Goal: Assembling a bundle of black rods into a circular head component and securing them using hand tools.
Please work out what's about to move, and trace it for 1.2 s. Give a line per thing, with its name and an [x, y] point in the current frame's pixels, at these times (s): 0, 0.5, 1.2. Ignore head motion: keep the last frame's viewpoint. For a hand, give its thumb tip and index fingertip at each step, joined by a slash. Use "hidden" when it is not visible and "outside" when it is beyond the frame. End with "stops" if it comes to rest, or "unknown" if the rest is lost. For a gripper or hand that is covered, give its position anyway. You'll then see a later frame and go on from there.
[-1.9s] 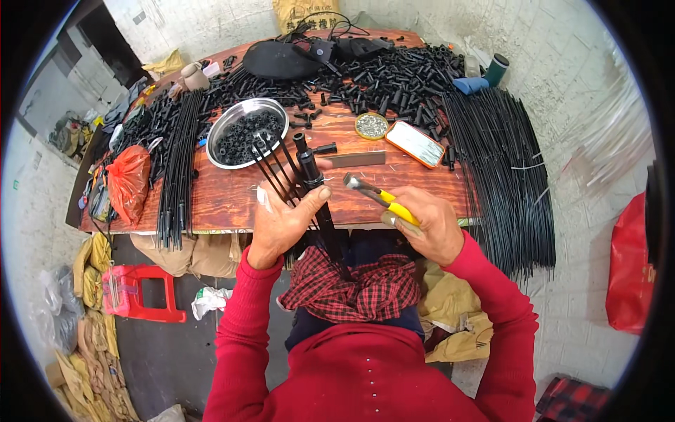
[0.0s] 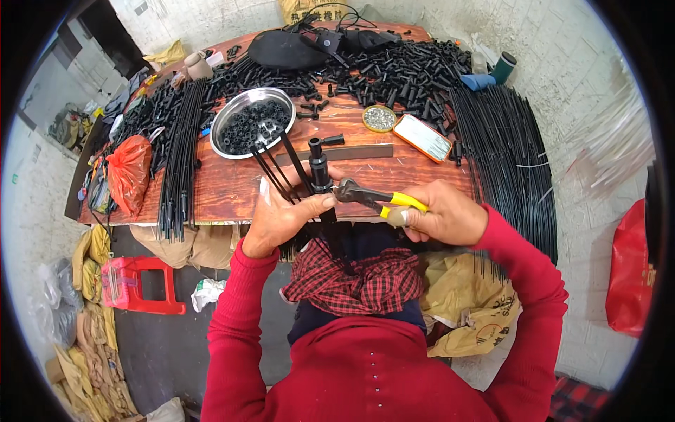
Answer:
black rod bundle with shaft and circular head: [322, 186] [317, 203] [322, 202]
yellow-handled pliers: [384, 200] [385, 228] [386, 229]
left hand: [333, 199]/[335, 176] [332, 219]/[334, 194] [333, 217]/[336, 184]
right hand: [393, 220]/[395, 220] [394, 225]/[409, 260] [408, 230]/[413, 256]

